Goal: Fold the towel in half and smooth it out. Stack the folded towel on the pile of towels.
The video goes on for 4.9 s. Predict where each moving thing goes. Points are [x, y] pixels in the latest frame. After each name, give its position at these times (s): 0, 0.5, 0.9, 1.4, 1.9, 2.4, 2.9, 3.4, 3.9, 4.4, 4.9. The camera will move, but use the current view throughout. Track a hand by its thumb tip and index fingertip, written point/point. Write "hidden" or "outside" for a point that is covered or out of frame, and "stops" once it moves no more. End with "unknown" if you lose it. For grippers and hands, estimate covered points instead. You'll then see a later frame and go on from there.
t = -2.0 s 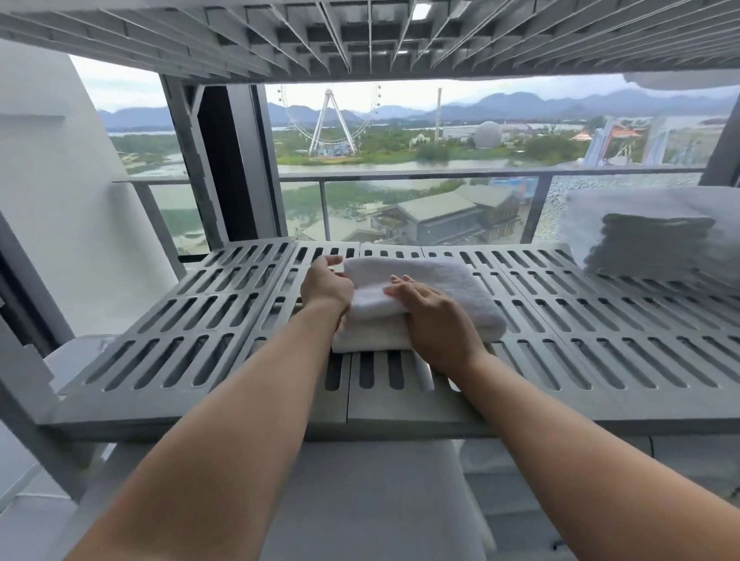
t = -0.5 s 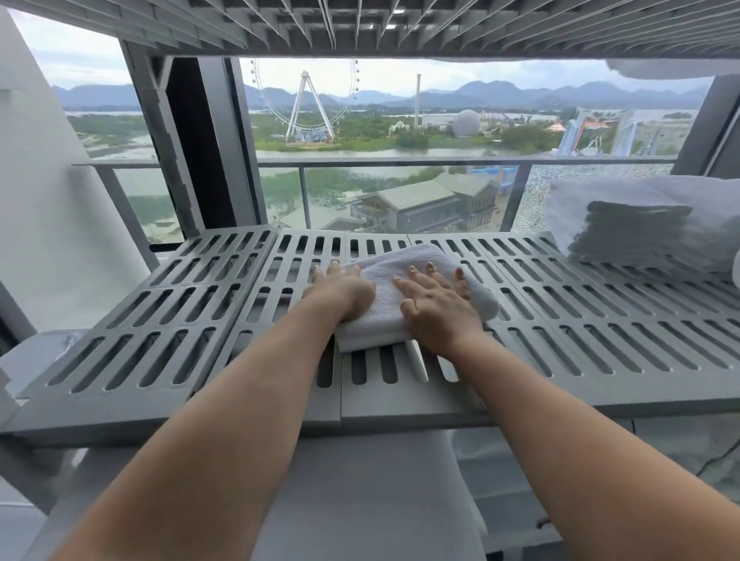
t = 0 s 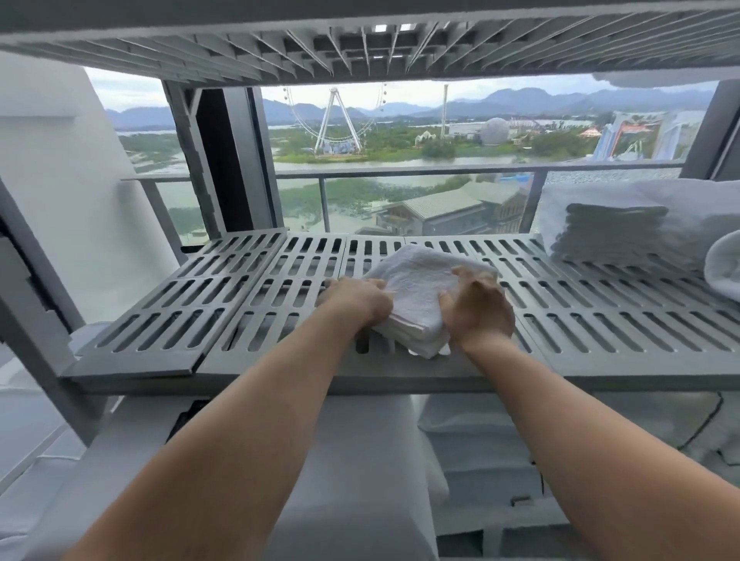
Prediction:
white hand towel: [419, 295] [432, 297] [432, 286] [480, 245] [580, 215] [609, 177] [606, 159] [589, 177] [591, 178] [601, 176] [612, 176]
left hand: [377, 294]/[382, 281] [410, 293]/[388, 292] [419, 290]/[389, 263] [467, 251]/[446, 215] [580, 222]/[575, 188] [613, 179]/[606, 149] [610, 152]/[602, 127] [585, 178]/[579, 172] [584, 178]/[583, 194] [615, 173]/[593, 186] [624, 204]/[609, 186]
right hand: [446, 289]/[459, 270] [485, 303]/[509, 299] [485, 296]/[489, 268] [535, 261]/[536, 231] [661, 229]/[667, 197] [694, 184]/[698, 157] [676, 162]/[681, 139] [653, 179]/[655, 171] [652, 180]/[655, 171] [656, 186]/[660, 175] [692, 210]/[678, 196]

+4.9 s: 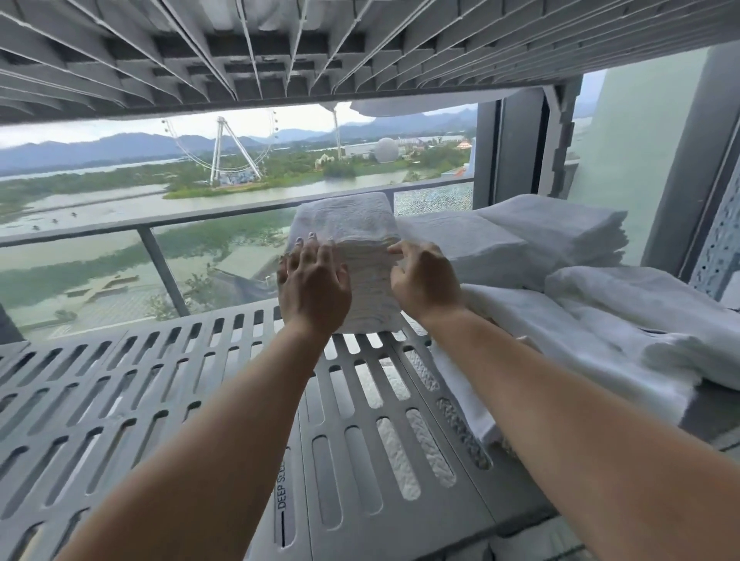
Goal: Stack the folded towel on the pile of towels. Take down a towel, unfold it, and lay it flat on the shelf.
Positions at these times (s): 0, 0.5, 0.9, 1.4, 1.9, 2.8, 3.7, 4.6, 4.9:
white hand towel: [549, 347] [549, 347] [523, 348] [492, 359] [313, 405] [108, 437] [138, 441] [108, 447] [121, 437]
left hand: [340, 265]/[327, 242] [402, 321]/[386, 310] [463, 364]/[434, 338] [431, 370]/[427, 330] [177, 394]/[177, 356] outside outside outside outside
right hand: [402, 267]/[392, 249] [466, 300]/[460, 288] [547, 344]/[535, 321] [532, 336]/[515, 327] [380, 336]/[365, 330] [118, 341]/[105, 324] [62, 375]/[87, 370] [164, 382]/[164, 384] [151, 338]/[153, 318]

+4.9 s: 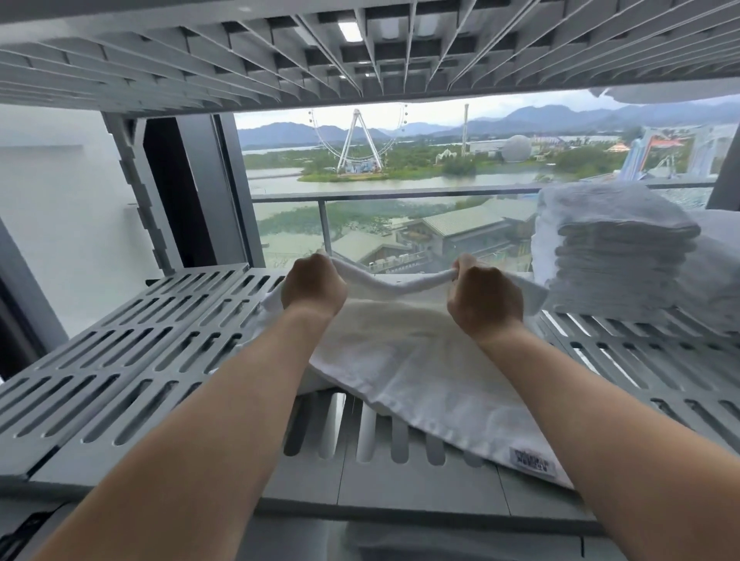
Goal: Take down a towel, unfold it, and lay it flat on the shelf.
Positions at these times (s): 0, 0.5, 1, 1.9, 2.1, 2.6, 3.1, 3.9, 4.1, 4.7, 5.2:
white hand towel: [405, 353] [403, 349] [399, 345] [395, 350] [397, 360] [412, 387] [414, 407] [403, 386] [403, 385] [407, 371] [400, 369]
left hand: [321, 271]/[321, 265] [374, 292]/[366, 276] [356, 288]/[344, 278] [382, 354]/[340, 327] [370, 366]/[318, 334] [356, 397]/[327, 366] [357, 409]/[319, 389] [397, 324]/[374, 300] [407, 332]/[373, 296] [380, 288]/[364, 280] [378, 285]/[362, 283]
right hand: [463, 279]/[460, 264] [432, 303]/[434, 277] [435, 296]/[440, 288] [411, 349]/[426, 333] [411, 377]/[417, 346] [417, 438]/[425, 392] [426, 447]/[441, 434] [424, 321]/[425, 327] [432, 304]/[441, 319] [453, 285]/[434, 278] [451, 279]/[446, 278]

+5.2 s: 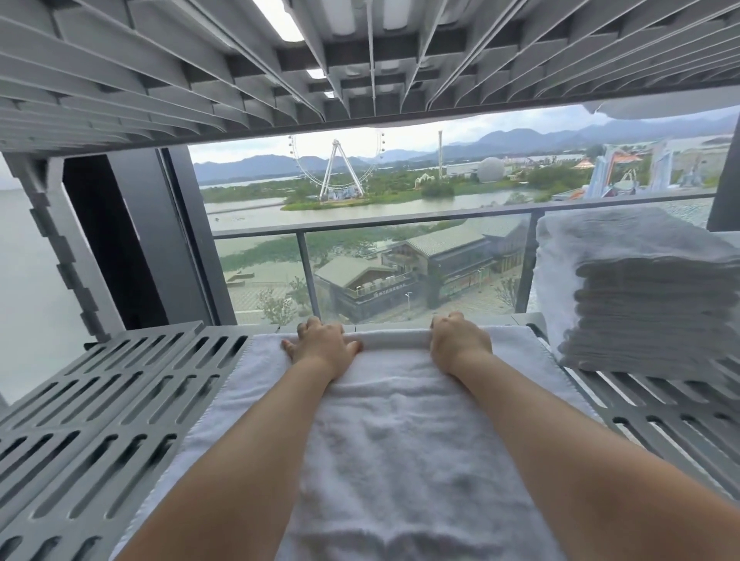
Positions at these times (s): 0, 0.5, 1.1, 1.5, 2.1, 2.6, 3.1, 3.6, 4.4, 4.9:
white hand towel: [393, 451] [394, 459] [396, 531] [402, 550] outside outside [408, 532] [392, 476] [398, 504] outside
left hand: [359, 343]/[340, 340] [321, 324]/[323, 323] [291, 396]/[300, 396] [280, 441]/[296, 435] [289, 456]/[300, 446] [302, 441]/[294, 487] [355, 421]/[342, 383] [348, 374]/[343, 355] [346, 511]/[333, 482] outside
right hand: [447, 332]/[440, 328] [445, 314]/[441, 319] [467, 404]/[466, 413] [491, 462]/[488, 461] [497, 471]/[501, 459] [505, 475]/[509, 481] [436, 413]/[450, 391] [428, 371]/[437, 377] [453, 551]/[452, 511] outside

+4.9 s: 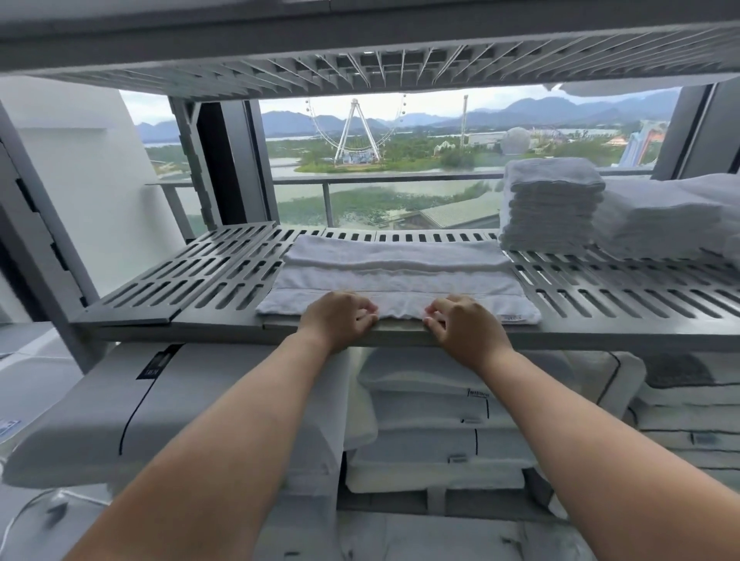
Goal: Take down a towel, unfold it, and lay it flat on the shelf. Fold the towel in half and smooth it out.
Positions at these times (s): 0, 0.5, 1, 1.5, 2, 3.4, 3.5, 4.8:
white hand towel: [398, 278] [399, 279] [399, 268] [394, 247] [400, 263] [398, 258] stops
left hand: [374, 313]/[373, 307] [356, 304]/[358, 306] [359, 272]/[362, 268] [372, 217]/[362, 216] [384, 234]/[377, 237] [412, 239]/[389, 249] [421, 242]/[400, 247] [437, 257]/[433, 246]
right hand: [427, 318]/[430, 312] [453, 309]/[438, 310] [446, 284]/[433, 267] [446, 226]/[437, 222] [438, 241]/[436, 245] [436, 244]/[434, 246] [451, 242]/[451, 242] [478, 230]/[495, 220]

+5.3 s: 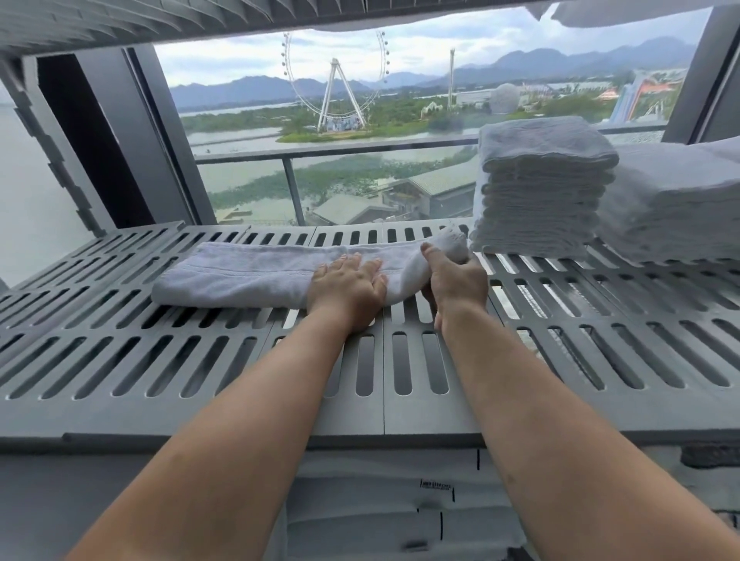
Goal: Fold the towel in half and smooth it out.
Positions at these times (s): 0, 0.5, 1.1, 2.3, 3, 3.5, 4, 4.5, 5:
white hand towel: [324, 275] [321, 273] [298, 270] [237, 263] [244, 267] [250, 259] [235, 266] [231, 265] [358, 251]
left hand: [381, 274]/[375, 255] [386, 274]/[374, 256] [323, 262]/[324, 259] [170, 215]/[218, 243] [222, 231]/[236, 229] [220, 244]/[226, 238] [213, 280]/[228, 251] [209, 285]/[216, 243] [332, 279]/[331, 219]
right hand: [421, 242]/[436, 251] [396, 241]/[409, 243] [381, 220]/[418, 168] [156, 265]/[184, 255] [153, 293]/[174, 255] [221, 297]/[213, 277] [264, 279]/[270, 285] [277, 288]/[265, 268] [419, 286]/[404, 258]

